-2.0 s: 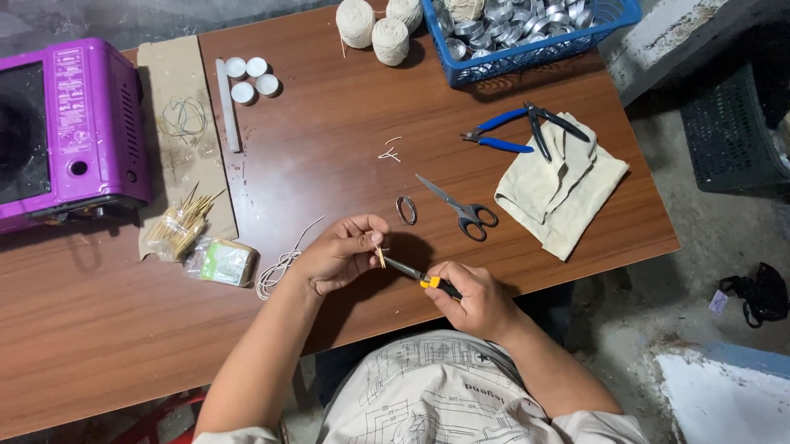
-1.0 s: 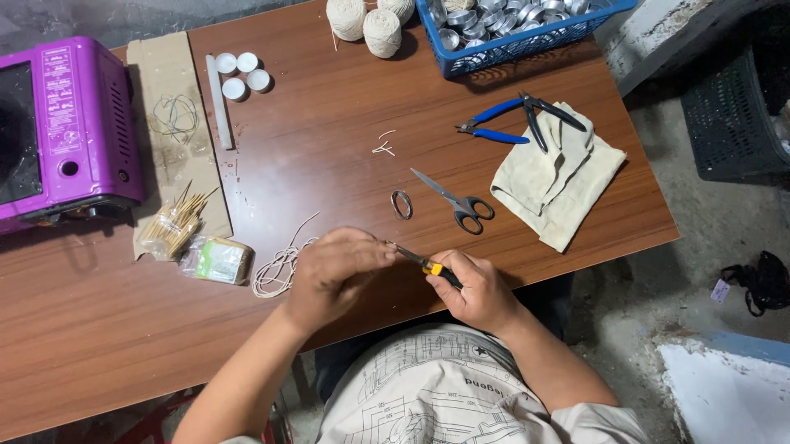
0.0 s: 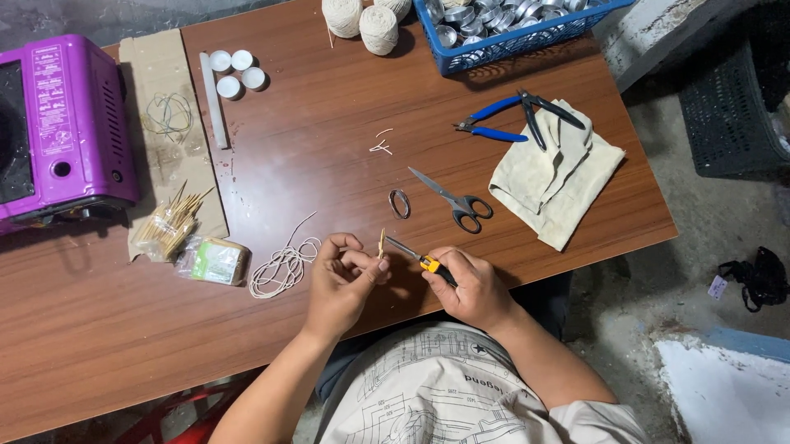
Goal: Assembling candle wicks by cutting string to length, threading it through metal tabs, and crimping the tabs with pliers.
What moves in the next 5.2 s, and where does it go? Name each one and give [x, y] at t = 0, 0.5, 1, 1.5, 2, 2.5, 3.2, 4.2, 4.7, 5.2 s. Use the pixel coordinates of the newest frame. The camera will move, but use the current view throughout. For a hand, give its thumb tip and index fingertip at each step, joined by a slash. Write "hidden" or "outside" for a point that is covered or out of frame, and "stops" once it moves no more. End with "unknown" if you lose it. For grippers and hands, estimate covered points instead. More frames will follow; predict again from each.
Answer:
yellow-handled needle-nose pliers: [428, 263] [429, 281] [427, 280] [422, 272] [424, 266] [426, 263] [422, 271] [503, 209] [518, 198] [516, 188]
toothpick holder with wick: [381, 245] [379, 254] [375, 249] [373, 243] [382, 245] [390, 251] [379, 249] [378, 217] [376, 211] [379, 211]
left hand: [386, 261]/[362, 245] [369, 261]/[361, 269] [369, 245]/[357, 224] [369, 226]/[370, 232] [379, 272]/[390, 262] [393, 276]/[393, 262] [378, 254]/[367, 266] [386, 232]/[373, 216] stops
right hand: [425, 270]/[439, 273] [428, 278]/[434, 299] [427, 282]/[435, 299] [420, 277]/[433, 281] [424, 269]/[436, 277] [424, 269]/[435, 273] [423, 272]/[431, 288] [493, 213]/[509, 218] [510, 211]/[527, 208] [510, 202]/[526, 185]

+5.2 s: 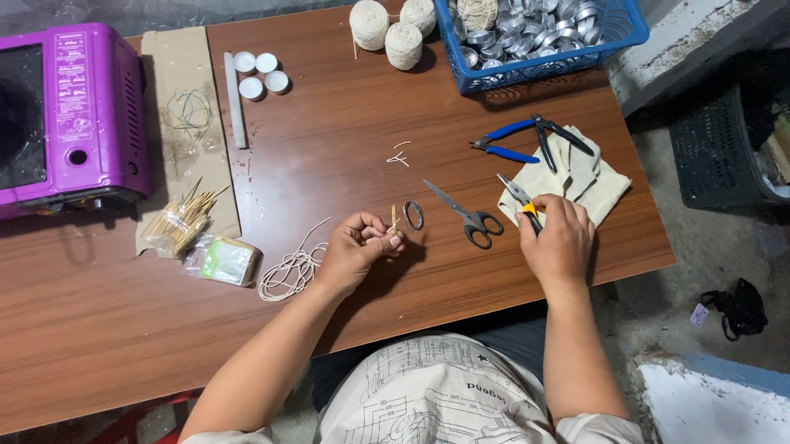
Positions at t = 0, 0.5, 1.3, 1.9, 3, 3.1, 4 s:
toothpick holder with wick: [394, 221] [397, 222] [390, 224] [401, 227] [414, 241] [414, 242] [410, 231]
left hand: [400, 238]/[385, 230] [401, 239]/[385, 232] [397, 236]/[374, 237] [399, 239]/[384, 239] [418, 255]/[408, 240] [418, 253]/[411, 239] [412, 245]/[411, 249]
right hand: [520, 220]/[536, 205] [406, 227]/[399, 217] [408, 238]/[389, 223] [405, 237]/[406, 221] [415, 228]/[411, 227] [414, 229]/[411, 228] [479, 46]/[478, 29]

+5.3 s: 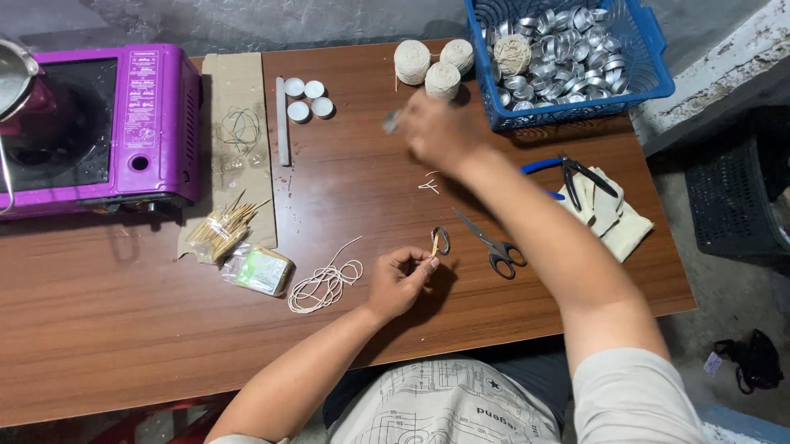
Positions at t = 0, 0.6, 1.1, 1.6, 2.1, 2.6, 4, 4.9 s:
toothpick holder with wick: [434, 248] [378, 216] [386, 219] [393, 223] [397, 224] [406, 227] stops
empty aluminum tealight cup: [393, 122] [359, 161] stops
left hand: [439, 262]/[437, 261] [383, 225]/[385, 225] [393, 225]/[394, 222] [398, 229]/[400, 233] [398, 229]/[403, 233] [402, 231]/[408, 235] [404, 238]/[405, 234] [406, 239]/[409, 234]
right hand: [411, 136]/[405, 132] [394, 215]/[387, 211] [396, 236]/[389, 238] [397, 244]/[397, 248] [405, 241]/[406, 240] [412, 224]/[409, 227] [407, 230]/[406, 234] [413, 225]/[412, 229]

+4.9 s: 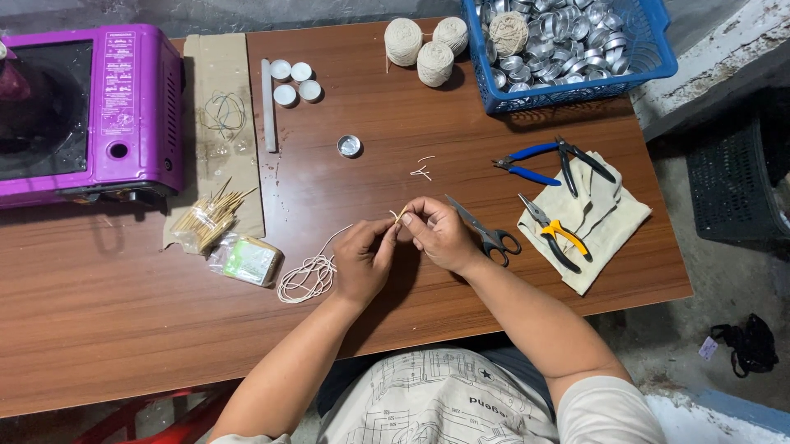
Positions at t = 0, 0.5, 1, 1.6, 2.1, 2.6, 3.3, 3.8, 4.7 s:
toothpick holder with wick: [399, 217] [397, 217] [392, 214] [379, 207] [352, 150] stops
left hand: [396, 227]/[398, 221] [394, 227]/[396, 223] [391, 224]/[392, 221] [383, 213]/[385, 209] [365, 208]/[359, 206] [374, 215]/[368, 212] [375, 216]/[370, 214] [330, 209]/[324, 210] [340, 234]/[335, 231]
right hand: [404, 212]/[402, 216] [404, 212]/[401, 216] [403, 212]/[402, 216] [382, 229]/[380, 224] [354, 168]/[357, 179] [351, 168]/[355, 176] [364, 151]/[369, 162] [479, 170]/[476, 172] [500, 165]/[495, 167]

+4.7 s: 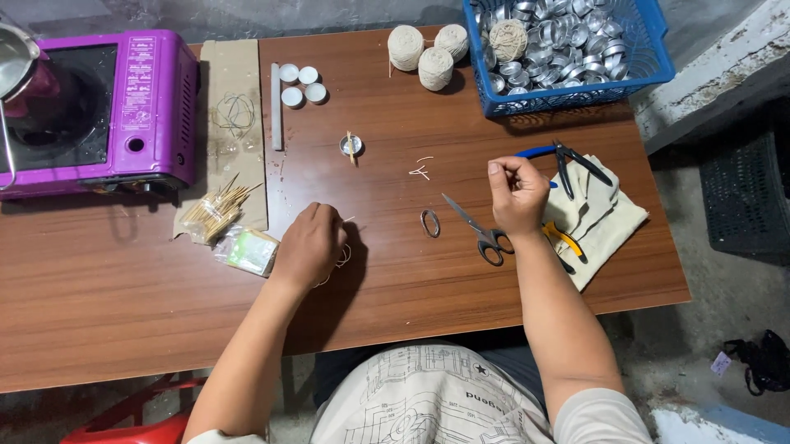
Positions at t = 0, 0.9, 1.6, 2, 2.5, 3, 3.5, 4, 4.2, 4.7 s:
pair of wooden toothpicks: hidden hidden hidden hidden hidden hidden [349, 195] [403, 205] [405, 207] [400, 198]
left hand: [337, 226]/[334, 224] [363, 225]/[364, 219] [378, 228]/[379, 222] [321, 207]/[316, 194] [238, 198]/[234, 196] [235, 186]/[229, 185] [344, 184]/[344, 179] [401, 211]/[403, 203] [403, 214]/[403, 209] [399, 199]/[401, 192]
right hand: [494, 163]/[488, 165] [476, 168]/[474, 171] [450, 190]/[446, 178] [445, 192]/[441, 183] [441, 196]/[438, 186] [440, 196]/[436, 187] [440, 194]/[436, 185] [443, 195]/[437, 186] [441, 196]/[437, 187] [432, 162]/[428, 150]

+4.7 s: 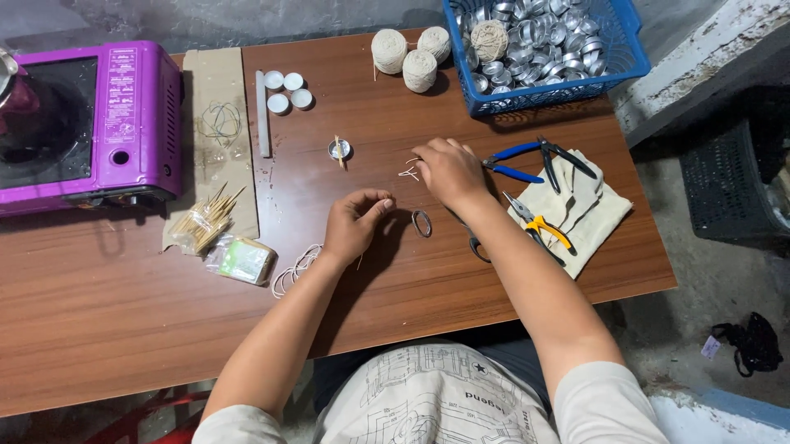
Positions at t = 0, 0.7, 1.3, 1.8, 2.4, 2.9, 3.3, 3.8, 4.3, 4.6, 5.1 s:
short white wick piece: [412, 160] [399, 186] [391, 203] [392, 203] [388, 201] [387, 201] [389, 207] [394, 204] [395, 195] [390, 201] [394, 196]
left hand: [389, 203]/[391, 195] [388, 212]/[385, 205] [395, 219]/[392, 210] [392, 216]/[386, 207] [389, 210]/[382, 206] [386, 209]/[372, 210] [392, 214]/[380, 211] [393, 214]/[397, 214] [388, 213]/[395, 211] stops
right hand: [420, 164]/[416, 153] [406, 189]/[400, 187] [396, 196]/[391, 198] [396, 198]/[391, 200] [393, 199]/[385, 190] [391, 203]/[380, 193] [389, 203]/[381, 206] [393, 198]/[387, 201] [393, 202]/[389, 177] [390, 198]/[389, 194] [386, 207]/[386, 206]

